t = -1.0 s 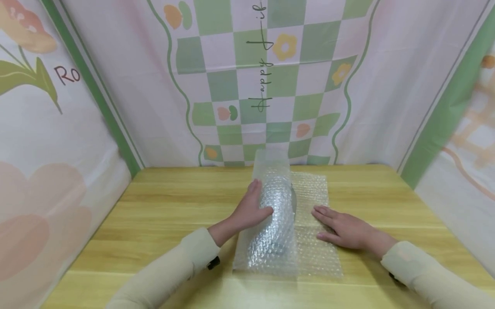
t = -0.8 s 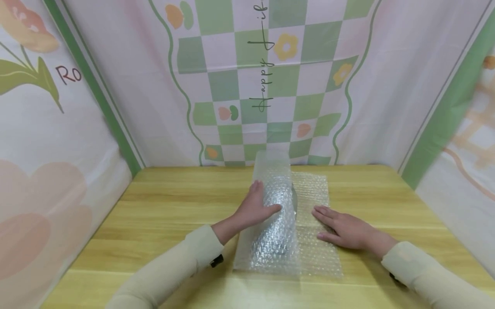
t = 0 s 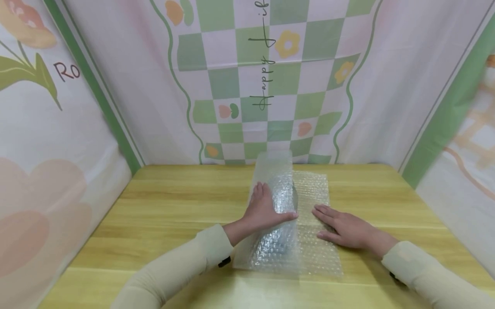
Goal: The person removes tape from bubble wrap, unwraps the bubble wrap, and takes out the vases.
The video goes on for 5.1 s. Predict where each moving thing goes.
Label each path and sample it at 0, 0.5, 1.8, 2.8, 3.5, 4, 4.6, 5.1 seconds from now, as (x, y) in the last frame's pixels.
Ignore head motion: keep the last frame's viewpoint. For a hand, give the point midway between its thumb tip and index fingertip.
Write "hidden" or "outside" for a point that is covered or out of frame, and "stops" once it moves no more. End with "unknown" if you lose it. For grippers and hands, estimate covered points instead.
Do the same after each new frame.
clear bubble wrap sheet: (282, 219) (281, 219) (274, 219) (269, 218) (267, 218) (266, 219) (263, 218) (258, 218)
left hand: (290, 198) (287, 198) (265, 191) (243, 192) (234, 193) (230, 187) (224, 187) (217, 191)

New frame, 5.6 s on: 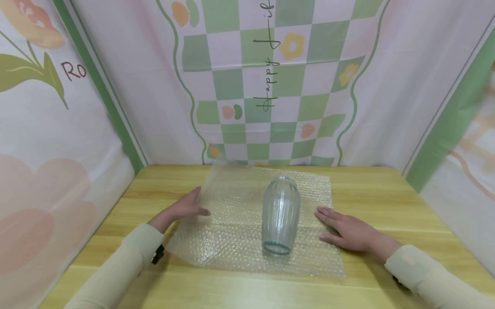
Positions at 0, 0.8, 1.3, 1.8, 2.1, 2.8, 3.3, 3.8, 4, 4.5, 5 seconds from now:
left hand: (215, 199) (217, 208) (214, 209) (213, 209) (212, 207) (218, 195) (234, 190) (257, 186) (265, 185) (280, 187) (288, 188)

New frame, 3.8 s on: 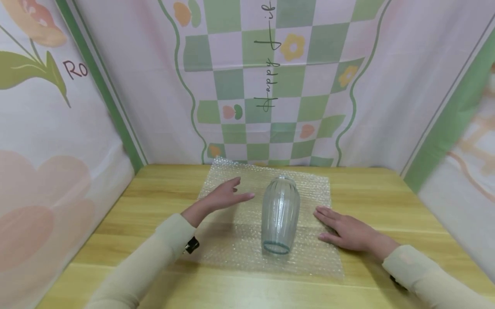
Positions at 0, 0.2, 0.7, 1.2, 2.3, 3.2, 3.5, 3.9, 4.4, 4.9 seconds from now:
ribbed clear glass vase: (280, 215) (280, 215) (280, 215) (280, 215) (281, 215) (279, 214) (278, 213) (279, 210) (270, 199) (265, 191)
left hand: (257, 186) (265, 185) (279, 187) (288, 188) (291, 192) (287, 190) (285, 189) (285, 185) (278, 176) (274, 171)

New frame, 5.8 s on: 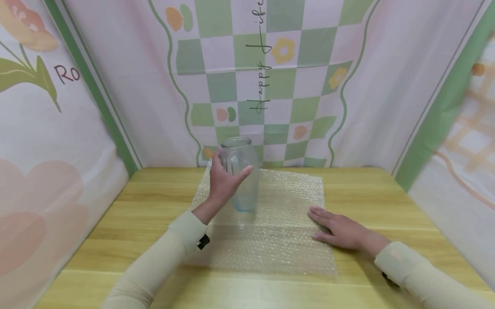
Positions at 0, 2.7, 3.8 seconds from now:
ribbed clear glass vase: (241, 174) (147, 175) (132, 179)
left hand: (247, 156) (150, 158) (135, 165)

